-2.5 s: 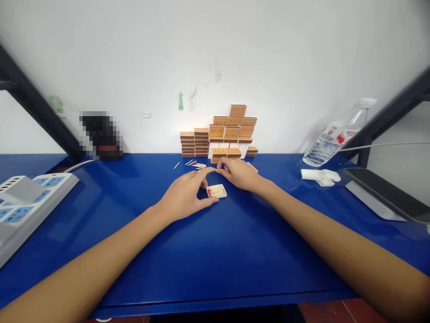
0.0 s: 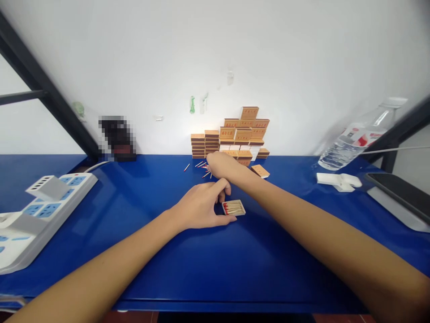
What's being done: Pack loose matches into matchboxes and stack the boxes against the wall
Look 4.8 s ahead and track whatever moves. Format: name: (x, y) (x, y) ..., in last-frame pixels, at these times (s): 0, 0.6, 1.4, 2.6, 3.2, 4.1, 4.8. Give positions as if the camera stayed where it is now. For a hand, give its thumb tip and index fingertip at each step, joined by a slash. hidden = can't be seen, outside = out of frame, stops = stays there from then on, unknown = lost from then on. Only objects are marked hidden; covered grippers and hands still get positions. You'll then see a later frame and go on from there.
white matchbox tray with matches: (234, 208) (233, 205) (231, 201) (230, 196) (227, 191) (221, 183) (217, 175)
red-tipped match: hidden (226, 173) (227, 195) hidden hidden hidden hidden
left hand: (235, 220)/(228, 198) (234, 216)/(229, 193) (231, 208)/(226, 184) (229, 206)/(227, 180) (225, 199)/(224, 172) (220, 190)/(218, 166) (214, 182)/(211, 157)
right hand: (211, 168)/(210, 168) (230, 178)/(232, 181) (235, 196)/(237, 200) (234, 192)/(238, 196) (233, 187)/(231, 190) (230, 175)/(224, 176) (229, 170)/(227, 174)

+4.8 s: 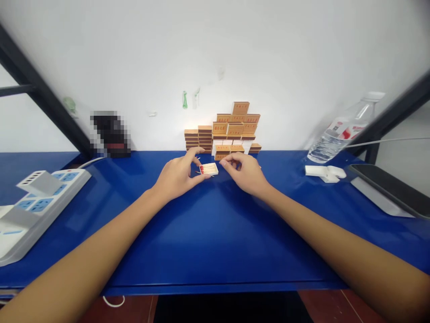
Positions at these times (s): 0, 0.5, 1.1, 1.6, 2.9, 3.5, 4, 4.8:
white matchbox tray with matches: (209, 169) (201, 161) (215, 176) (215, 175) (206, 169) (177, 147) (175, 145) (180, 148)
red-tipped match: (181, 162) (181, 162) (181, 162) (181, 162) (181, 162) (181, 162) (181, 162) (192, 174)
left hand: (206, 175)/(203, 151) (199, 167)/(194, 145) (213, 184)/(211, 158) (214, 182)/(211, 157) (207, 176)/(202, 154) (175, 153)/(168, 134) (175, 151)/(167, 132) (181, 154)/(173, 135)
right hand: (221, 164)/(220, 168) (217, 174)/(221, 179) (219, 172)/(220, 175) (218, 170)/(221, 174) (212, 169)/(215, 172) (195, 161)/(193, 161) (190, 160)/(191, 161) (200, 175)/(203, 180)

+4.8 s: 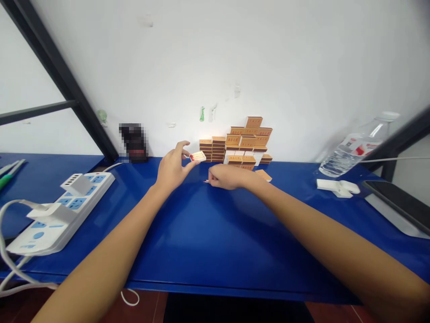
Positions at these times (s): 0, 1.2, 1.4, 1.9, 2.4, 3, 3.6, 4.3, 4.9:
white matchbox tray with matches: (198, 157) (234, 195) (234, 195) (233, 194) (234, 195) (234, 197) (235, 197) (235, 196) (232, 193)
red-tipped match: (207, 181) (238, 185) (234, 188) (258, 190) (251, 188) (235, 194) hidden hidden hidden
red-tipped match: hidden hidden hidden (247, 177) (248, 177) (247, 177) (246, 177) (245, 178) (234, 187)
left hand: (198, 162)/(192, 145) (233, 204)/(232, 180) (232, 203)/(231, 179) (233, 202)/(232, 179) (234, 203)/(230, 195) (234, 204)/(233, 186) (234, 204)/(234, 187) (233, 204)/(232, 187) (231, 200)/(231, 182)
right hand: (214, 183)/(217, 188) (239, 182)/(239, 184) (235, 185)/(235, 187) (248, 177)/(247, 180) (253, 189)/(256, 192) (238, 195)/(241, 198) (250, 177)/(252, 179) (249, 179)/(239, 174) (236, 184)/(237, 185)

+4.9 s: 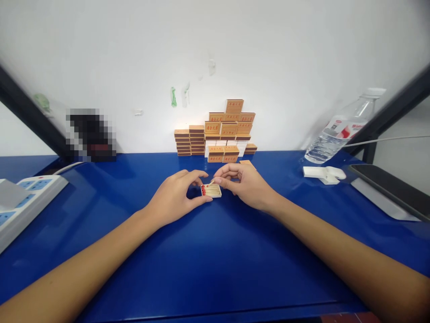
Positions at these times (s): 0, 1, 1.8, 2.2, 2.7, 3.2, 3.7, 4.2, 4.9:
white matchbox tray with matches: (211, 190) (211, 192) (211, 191) (208, 185) (206, 181) (205, 180) (200, 181) hidden hidden
orange matchbox sleeve: (247, 163) (247, 163) (247, 163) (246, 166) (225, 181) (221, 180) (210, 178) (204, 183) (206, 178)
left hand: (209, 199)/(209, 177) (211, 198)/(208, 192) (211, 198)/(210, 187) (207, 192)/(205, 174) (206, 188)/(205, 175) (205, 186)/(203, 173) (211, 192)/(204, 172) (213, 200)/(207, 173) (206, 187)/(202, 175)
right hand: (213, 179)/(216, 181) (218, 188)/(217, 190) (246, 159)/(248, 162) (243, 170)/(253, 170) (229, 188)/(227, 180) (226, 186)/(223, 177) (217, 183)/(214, 172) (213, 193)/(202, 174) (218, 186)/(209, 177)

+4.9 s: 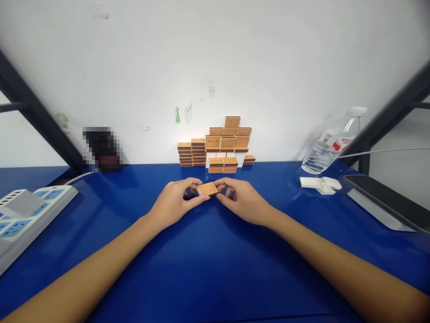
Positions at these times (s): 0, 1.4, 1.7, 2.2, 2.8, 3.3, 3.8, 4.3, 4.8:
orange matchbox sleeve: (208, 189) (181, 140) stops
left hand: (208, 197)/(204, 185) (181, 143)/(175, 140) (182, 143)/(178, 139) (186, 150)/(178, 144) (187, 185)/(171, 192) stops
right hand: (219, 196)/(210, 188) (219, 197)/(213, 196) (219, 197)/(213, 197) (219, 198)/(214, 199) (245, 176)/(252, 182) (244, 177)/(248, 182) (243, 179)/(247, 185) stops

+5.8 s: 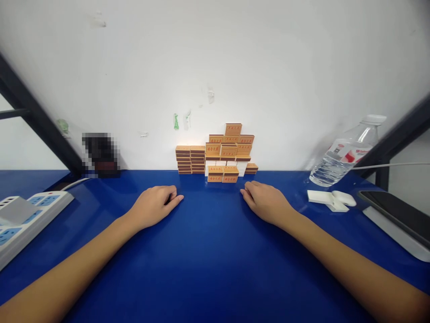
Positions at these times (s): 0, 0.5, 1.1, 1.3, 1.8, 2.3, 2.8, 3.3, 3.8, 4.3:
orange matchbox with white tray: hidden hidden hidden hidden (197, 151) (205, 188) (216, 198) (212, 199) (220, 199) (220, 198)
closed orange matchbox: hidden hidden (186, 156) (185, 173) (192, 180) stops
left hand: (182, 197)/(170, 204) (179, 159)/(171, 154) (180, 145)/(178, 153) (177, 146)/(176, 154) (203, 157)/(196, 148) (209, 195)/(202, 183) (219, 209)/(215, 191) (220, 210)/(213, 192) (220, 212)/(214, 193) (211, 207)/(213, 191)
right hand: (243, 190)/(248, 196) (243, 190)/(247, 196) (243, 189)/(245, 194) (243, 189)/(245, 194) (243, 189)/(245, 194) (243, 189)/(247, 196) (227, 195)/(229, 197) (227, 200)/(227, 190) (229, 197)/(230, 188) (227, 199)/(227, 187)

